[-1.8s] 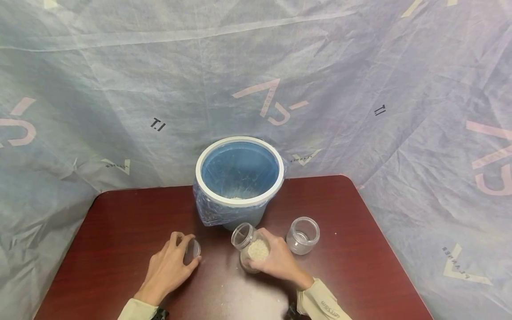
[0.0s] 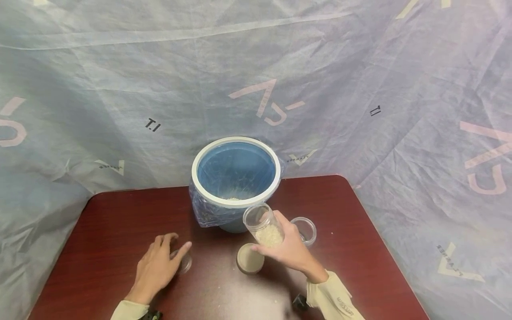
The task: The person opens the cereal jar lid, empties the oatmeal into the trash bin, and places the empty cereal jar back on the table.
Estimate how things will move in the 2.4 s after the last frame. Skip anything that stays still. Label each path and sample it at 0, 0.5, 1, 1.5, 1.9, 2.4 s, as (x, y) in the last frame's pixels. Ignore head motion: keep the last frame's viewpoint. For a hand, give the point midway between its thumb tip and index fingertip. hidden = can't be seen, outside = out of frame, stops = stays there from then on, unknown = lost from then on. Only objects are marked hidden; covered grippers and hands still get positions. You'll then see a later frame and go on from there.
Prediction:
tall clear plastic cereal jar: (264, 227) (270, 215) (273, 195) (279, 170) (272, 163) (265, 160)
left hand: (184, 238) (182, 187) (200, 165) stops
right hand: (258, 233) (264, 221) (271, 205) (276, 178) (275, 166) (268, 162)

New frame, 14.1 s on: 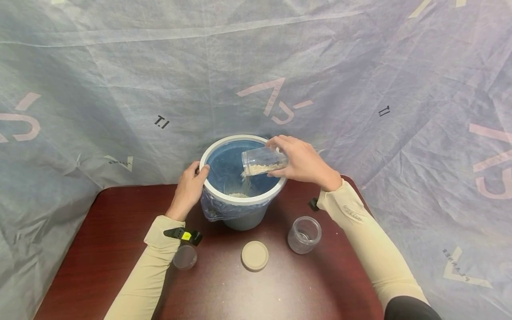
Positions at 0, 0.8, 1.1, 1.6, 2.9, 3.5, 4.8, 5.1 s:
tall clear plastic cereal jar: (264, 161) (263, 157) (262, 159) (261, 159) (261, 159) (259, 161) (260, 147) (259, 162)

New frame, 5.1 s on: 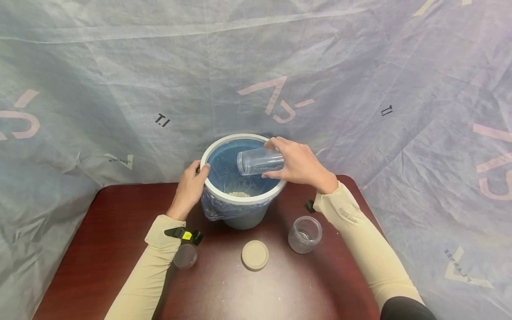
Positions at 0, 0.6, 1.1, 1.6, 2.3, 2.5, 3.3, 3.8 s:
tall clear plastic cereal jar: (261, 161) (265, 154) (266, 153) (267, 151) (276, 148) (279, 149) (283, 156) (286, 163)
right hand: (265, 163) (267, 156) (268, 158) (269, 155) (278, 151) (282, 152) (283, 159) (284, 165)

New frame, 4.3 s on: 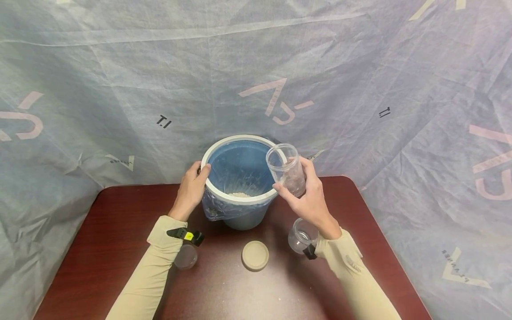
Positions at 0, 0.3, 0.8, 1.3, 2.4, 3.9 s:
tall clear plastic cereal jar: (286, 171) (287, 176) (282, 189) (274, 207) (232, 247) (221, 248)
right hand: (285, 172) (286, 178) (280, 191) (272, 207) (226, 250) (215, 250)

